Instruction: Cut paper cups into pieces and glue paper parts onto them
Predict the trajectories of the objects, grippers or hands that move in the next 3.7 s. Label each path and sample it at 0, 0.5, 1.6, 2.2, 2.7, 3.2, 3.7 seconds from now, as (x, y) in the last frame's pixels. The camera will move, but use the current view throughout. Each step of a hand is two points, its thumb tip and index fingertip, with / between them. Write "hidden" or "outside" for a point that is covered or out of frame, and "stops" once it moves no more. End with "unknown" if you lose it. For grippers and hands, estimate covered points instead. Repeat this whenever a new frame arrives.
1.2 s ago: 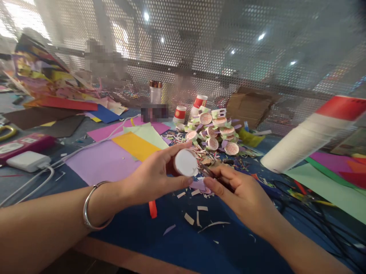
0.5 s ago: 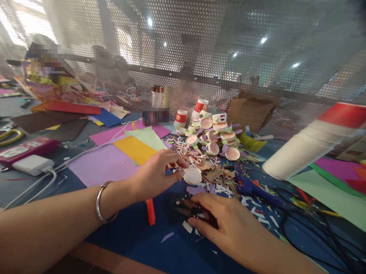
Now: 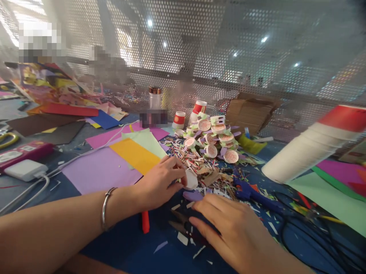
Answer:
red-handled thread snips: (189, 226) (195, 231) stops
white paper cup bottom: (190, 180) (196, 193) (183, 182) (172, 189) stops
white paper cup bottom: hidden (202, 194) (207, 201) (216, 216) (218, 223) (218, 220) (218, 220)
left hand: (181, 183)/(187, 187) (187, 199)/(195, 204) (186, 187)/(193, 173) (169, 178)/(178, 179) (172, 169)/(177, 175) (174, 167)/(158, 177) (167, 161)/(174, 157)
right hand: (197, 217)/(193, 217) (207, 187)/(206, 195) (218, 197)/(224, 208) (222, 207)/(234, 219) (223, 212)/(232, 223) (252, 164)/(258, 183) (260, 167)/(259, 178)

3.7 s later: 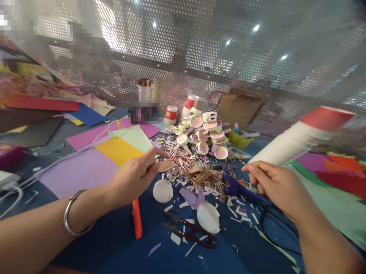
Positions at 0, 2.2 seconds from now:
left hand: (158, 163)/(166, 158) (165, 161)/(163, 166)
right hand: (247, 165)/(245, 174) (267, 163)/(260, 169)

